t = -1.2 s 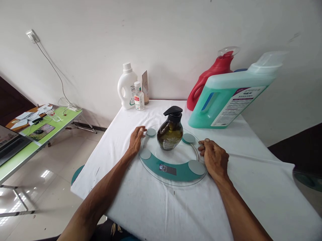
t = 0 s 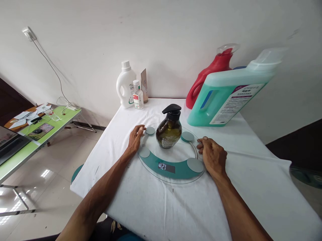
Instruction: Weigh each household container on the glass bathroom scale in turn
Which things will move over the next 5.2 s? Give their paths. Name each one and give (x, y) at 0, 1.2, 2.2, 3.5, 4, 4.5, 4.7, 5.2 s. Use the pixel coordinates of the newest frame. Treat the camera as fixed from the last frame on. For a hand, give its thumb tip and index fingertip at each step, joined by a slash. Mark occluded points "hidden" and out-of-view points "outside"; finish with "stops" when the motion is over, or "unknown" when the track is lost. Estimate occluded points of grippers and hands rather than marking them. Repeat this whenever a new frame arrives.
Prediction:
dark olive pump bottle: (169, 130) (169, 130) (166, 115) (183, 89) stops
small clear bottle with white cap: (138, 96) (138, 96) (138, 96) (138, 96) (138, 96) (141, 98) (156, 106) (172, 127)
left hand: (142, 126)/(145, 127) (141, 125)/(144, 124) (180, 123)/(167, 117) (176, 99)/(172, 91) (144, 100)/(137, 97) (150, 103)/(141, 100) (167, 113)/(156, 106) (182, 140)/(167, 130)
right hand: (203, 134)/(197, 143) (241, 209)/(177, 212) (208, 133)/(199, 140) (208, 135)/(199, 142) (208, 135)/(199, 142) (206, 132)/(198, 140) stops

